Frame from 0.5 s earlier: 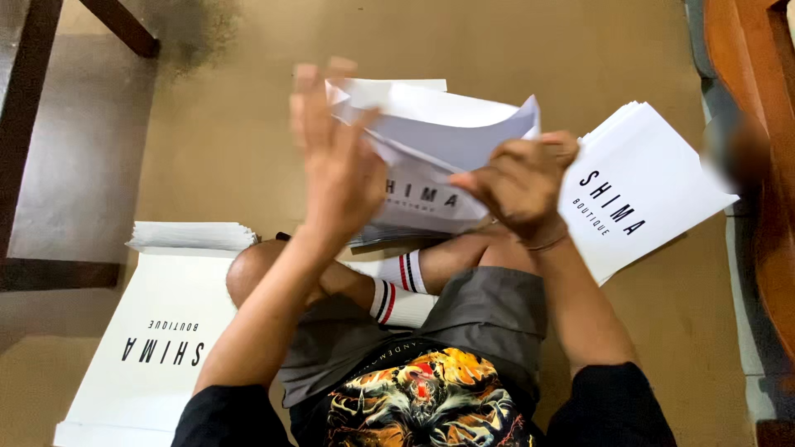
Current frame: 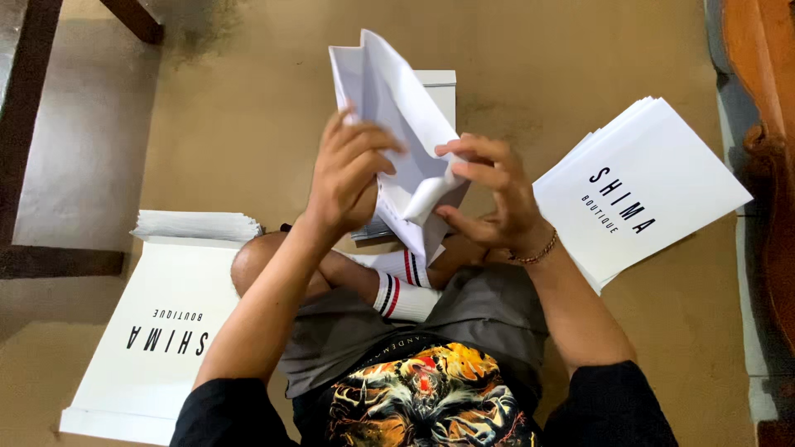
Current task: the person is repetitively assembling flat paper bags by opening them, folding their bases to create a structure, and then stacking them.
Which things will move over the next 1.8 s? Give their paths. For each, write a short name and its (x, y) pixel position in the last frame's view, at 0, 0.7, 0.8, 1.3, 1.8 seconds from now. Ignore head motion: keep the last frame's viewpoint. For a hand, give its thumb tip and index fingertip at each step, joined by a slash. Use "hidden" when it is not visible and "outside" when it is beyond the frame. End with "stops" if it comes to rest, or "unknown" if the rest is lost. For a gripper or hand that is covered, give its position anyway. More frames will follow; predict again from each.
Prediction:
white SHIMA paper bag: (400, 143) (409, 139) (430, 144) (474, 155) (464, 183)
left hand: (367, 160)/(384, 183) (407, 177)/(366, 199) (426, 221)/(378, 215) (433, 236)/(434, 170) (390, 188)/(383, 192)
right hand: (434, 210)/(452, 170) (425, 190)/(448, 194) (422, 202)/(447, 208) (433, 197)/(436, 167) (525, 167)/(571, 177)

